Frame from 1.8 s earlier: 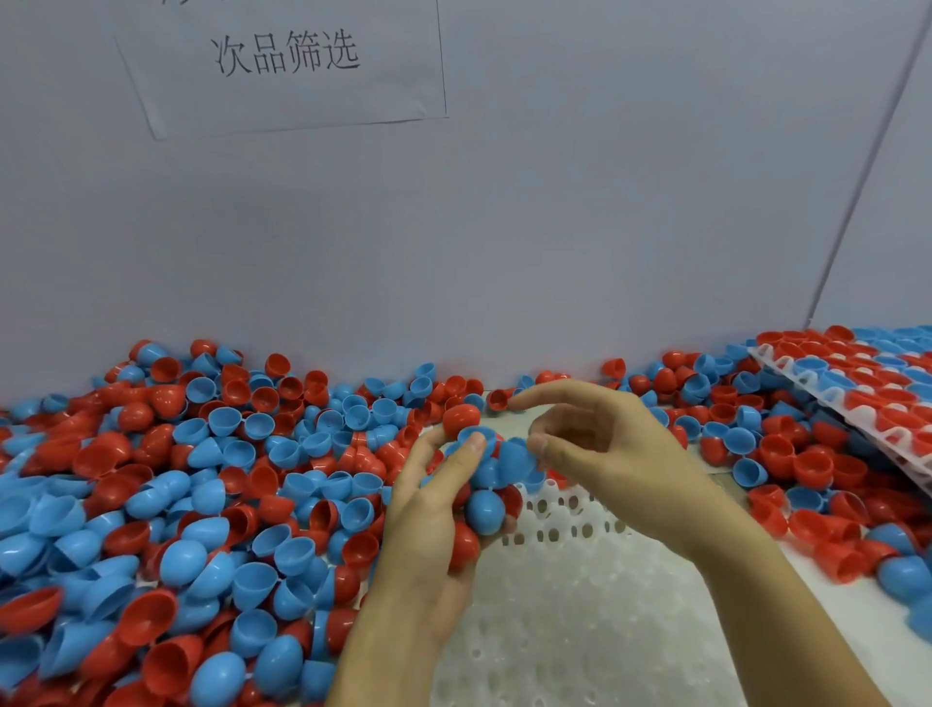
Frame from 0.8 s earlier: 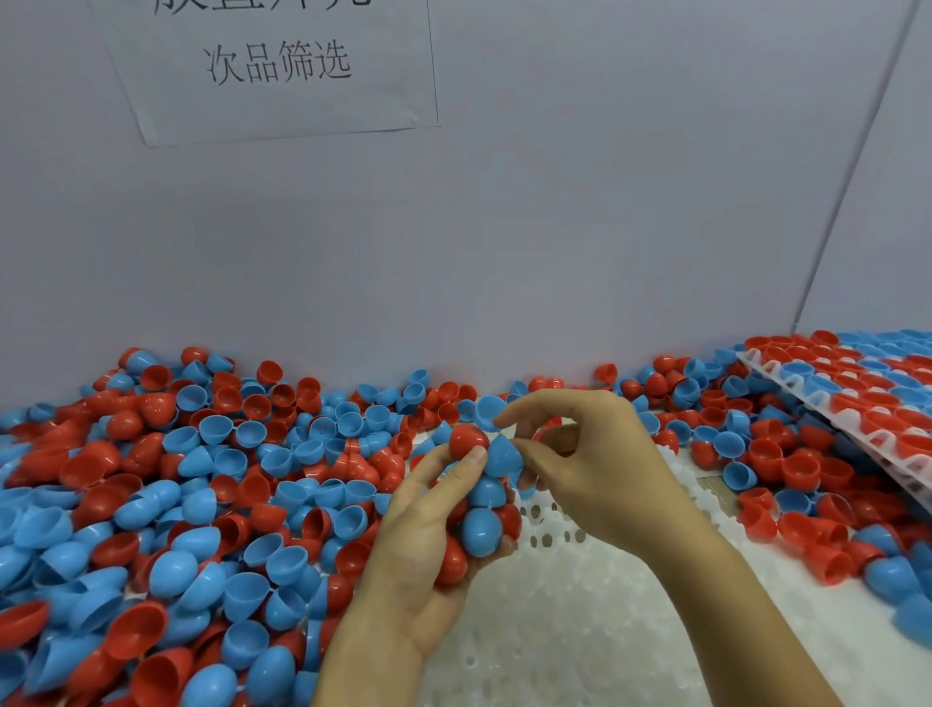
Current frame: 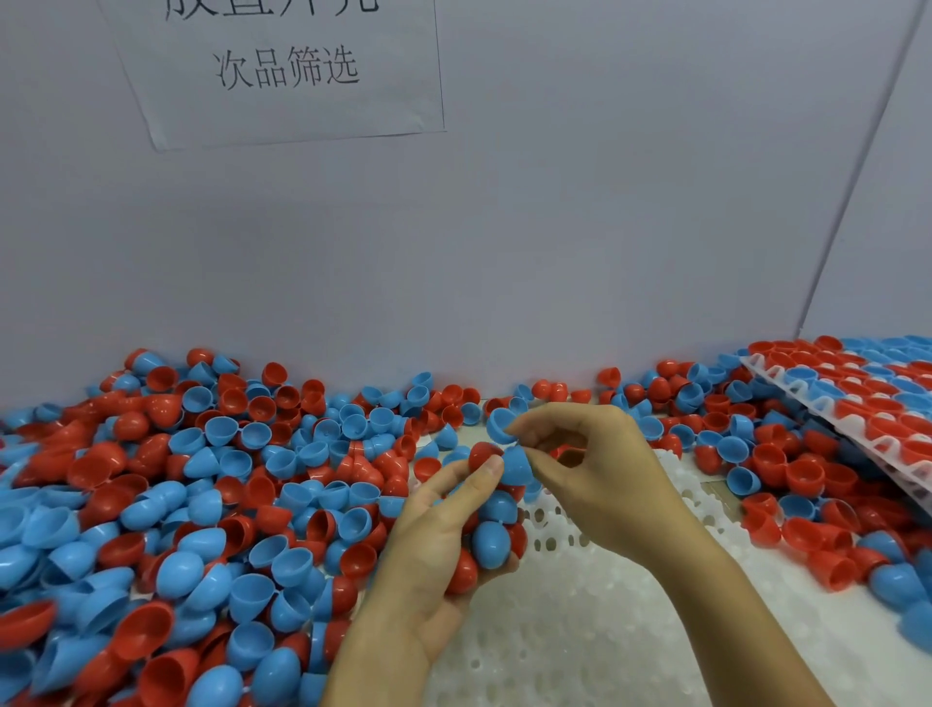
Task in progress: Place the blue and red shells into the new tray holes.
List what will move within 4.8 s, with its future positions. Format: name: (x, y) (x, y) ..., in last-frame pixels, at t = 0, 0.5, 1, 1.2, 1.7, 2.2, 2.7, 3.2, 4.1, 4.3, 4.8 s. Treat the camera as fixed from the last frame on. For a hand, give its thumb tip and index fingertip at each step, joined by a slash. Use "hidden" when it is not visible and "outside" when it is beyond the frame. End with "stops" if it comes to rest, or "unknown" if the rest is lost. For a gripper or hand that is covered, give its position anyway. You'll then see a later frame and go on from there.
handful of red and blue shells: (486, 520) (481, 521) (474, 511) (472, 511) (474, 511) (474, 510) (491, 531) (484, 526) (473, 523) (457, 513) (435, 495)
blue hinged shell: (510, 446) (500, 441) (636, 454) (635, 455) (635, 455) hidden hidden hidden (634, 456) stops
red hinged shell: hidden hidden hidden hidden hidden hidden (504, 467) (497, 436) (673, 435) (666, 453) (664, 454)
left hand: (506, 459)/(517, 455) (496, 461)/(514, 453) (488, 463)/(496, 455) (480, 460)/(489, 451) (483, 461)/(489, 447) (476, 464)/(490, 448) (495, 475)/(478, 440) (494, 456)/(503, 449) (484, 461)/(492, 448) (457, 458)/(472, 443) (429, 442)/(438, 430)
right hand: (519, 448)/(504, 433) (507, 443)/(492, 430) (650, 451)/(625, 442) (653, 450)/(624, 426) (644, 455)/(630, 430) (591, 415)/(575, 397) (510, 446)/(500, 445) (499, 451)/(488, 460) (691, 426)/(665, 423) (678, 459)/(645, 437) (528, 452)/(515, 422)

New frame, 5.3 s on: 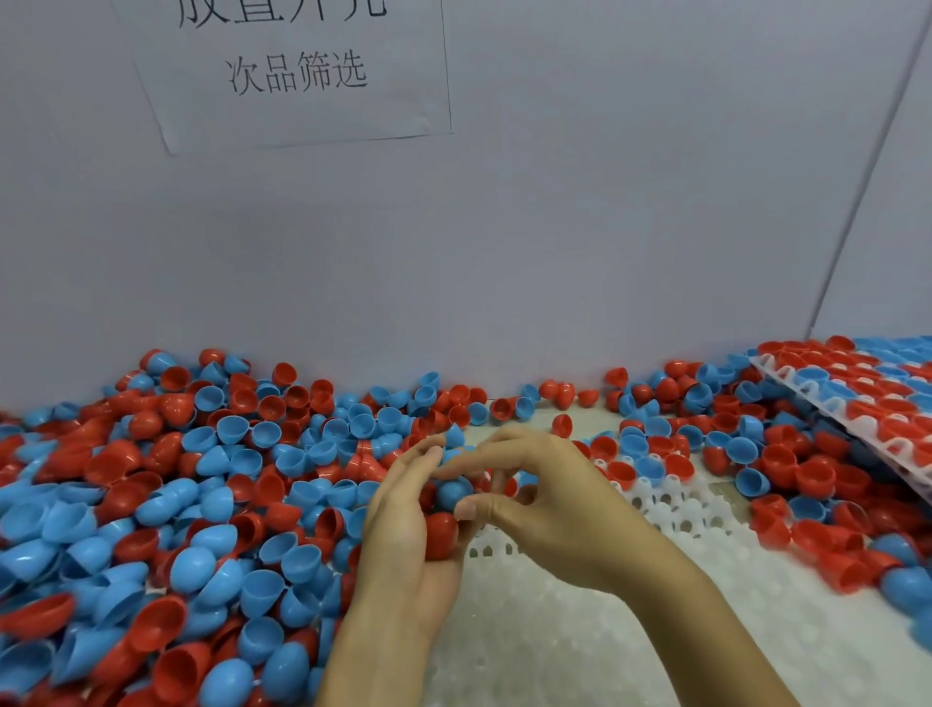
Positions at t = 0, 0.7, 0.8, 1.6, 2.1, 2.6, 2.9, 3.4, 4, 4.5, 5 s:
handful of red and blue shells: (443, 518) (457, 518) (457, 518) (422, 530) (387, 541) (364, 505) (349, 495) (380, 508) (405, 531) (379, 514) (396, 495)
blue hinged shell: (453, 490) (457, 421) (454, 435) (448, 439) (454, 467) (437, 548) stops
red hinged shell: hidden hidden hidden hidden hidden hidden hidden (453, 424) (454, 435) (476, 538) (478, 539)
left hand: (444, 441)/(454, 429) (462, 436)/(484, 422) (460, 437)/(478, 424) (452, 457)/(455, 443) (423, 458)/(432, 455) (371, 422)/(390, 418) (355, 426)/(355, 410) (394, 439)/(400, 429) (440, 438)/(464, 443) (378, 455)/(411, 452) (389, 441)/(415, 450)
right hand: (445, 503)/(426, 465) (487, 417)/(468, 407) (477, 424)/(465, 414) (480, 412)/(461, 433) (460, 465)/(445, 440) (447, 531)/(440, 524) (403, 512)/(390, 463) (469, 421)/(460, 460) (456, 443)/(463, 422) (488, 522)/(473, 519) (380, 529)/(388, 479)

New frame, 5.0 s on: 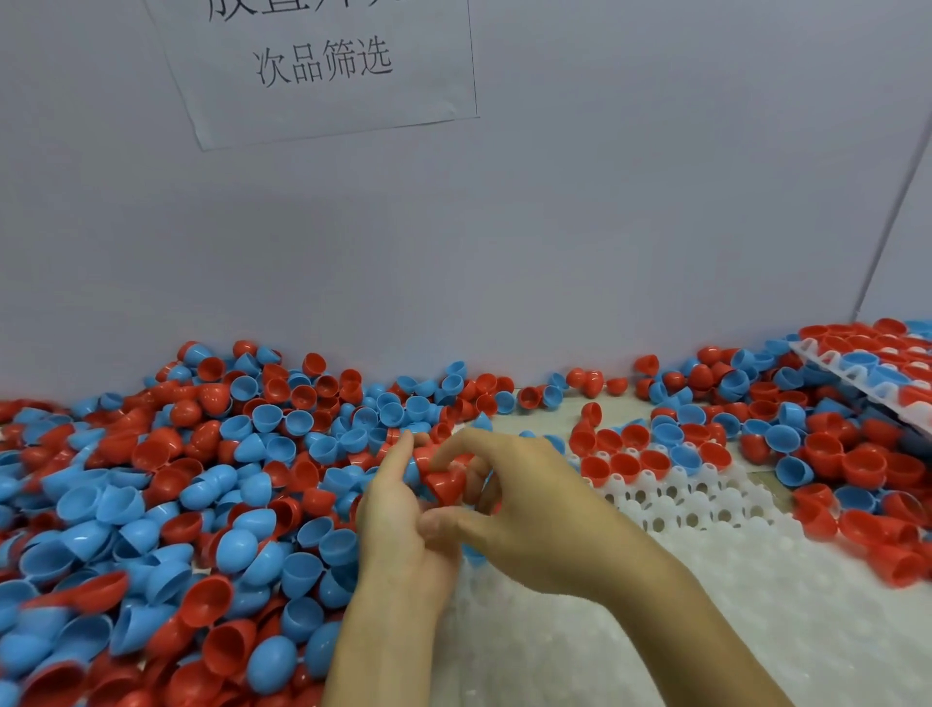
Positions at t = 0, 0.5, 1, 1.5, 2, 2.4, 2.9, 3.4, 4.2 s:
red hinged shell: (444, 483) (501, 429) (513, 447) (544, 521) stops
blue hinged shell: hidden (471, 488) (489, 502) (449, 477) (481, 466) (490, 461) (511, 457) (594, 512) (586, 516)
left hand: (421, 428)/(447, 436) (479, 425)/(488, 418) (505, 439)/(526, 444) (443, 458)/(467, 429) (504, 471)/(492, 405) (513, 456)/(513, 403) (498, 437)/(503, 414) (485, 445)/(505, 436) (439, 412)/(376, 380)
right hand: (417, 513)/(422, 465) (521, 436)/(508, 441) (518, 442)/(499, 428) (551, 512)/(531, 494) (491, 460)/(485, 462) (508, 443)/(504, 454) (515, 458)/(500, 445) (590, 509)/(584, 503) (593, 465)/(569, 437)

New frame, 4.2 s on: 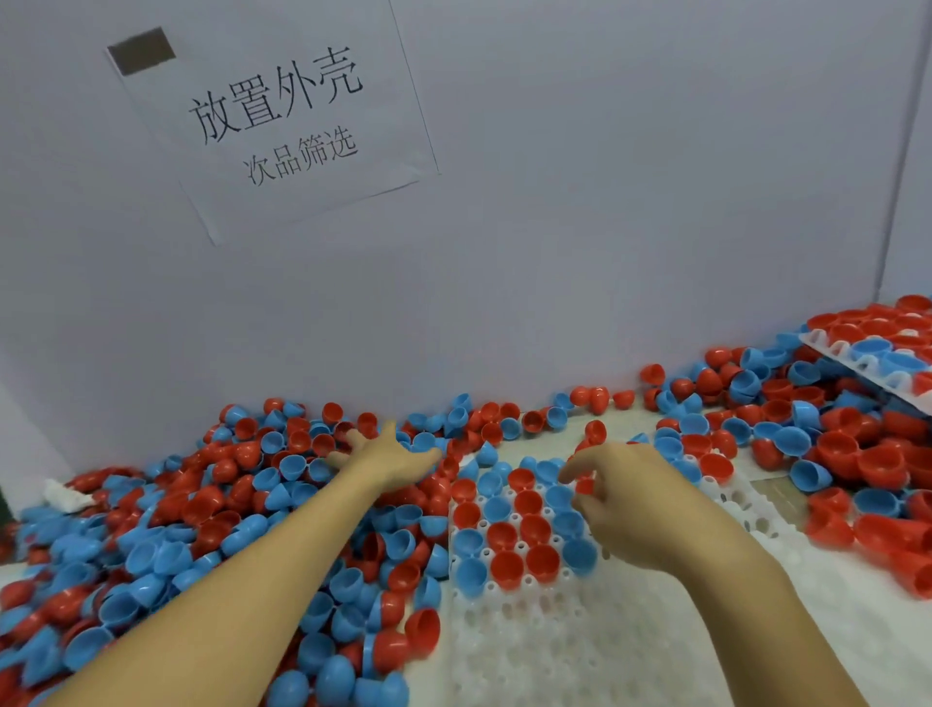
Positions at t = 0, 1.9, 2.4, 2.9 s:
blue hinged shell: hidden (472, 481) (502, 470) (521, 473)
right hand: (575, 490)/(554, 462) (454, 463)/(443, 469) (515, 440)/(501, 448) (514, 426)/(510, 464)

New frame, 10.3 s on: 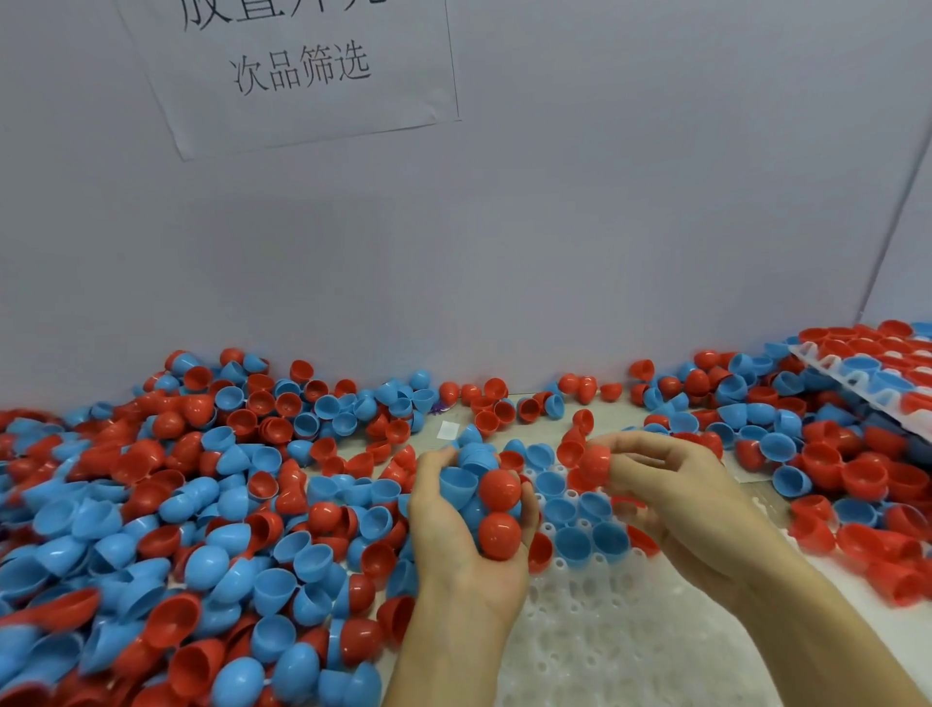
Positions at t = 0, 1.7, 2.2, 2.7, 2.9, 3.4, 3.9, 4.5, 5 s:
handful of blue and red shells: hidden (540, 526) (554, 546) (548, 541) (548, 544) (549, 548) (540, 531) (559, 549) (557, 555)
blue hinged shell: hidden (573, 439) (589, 477) (587, 446) (581, 450) (588, 463) (678, 512) hidden hidden
right hand: (580, 467)/(574, 459) (600, 421)/(594, 414) (581, 444)/(566, 436) (610, 423)/(595, 412) (598, 426)/(580, 404) (590, 456)/(582, 453) (679, 510)/(663, 495) (553, 473)/(546, 458) (580, 465)/(570, 440)

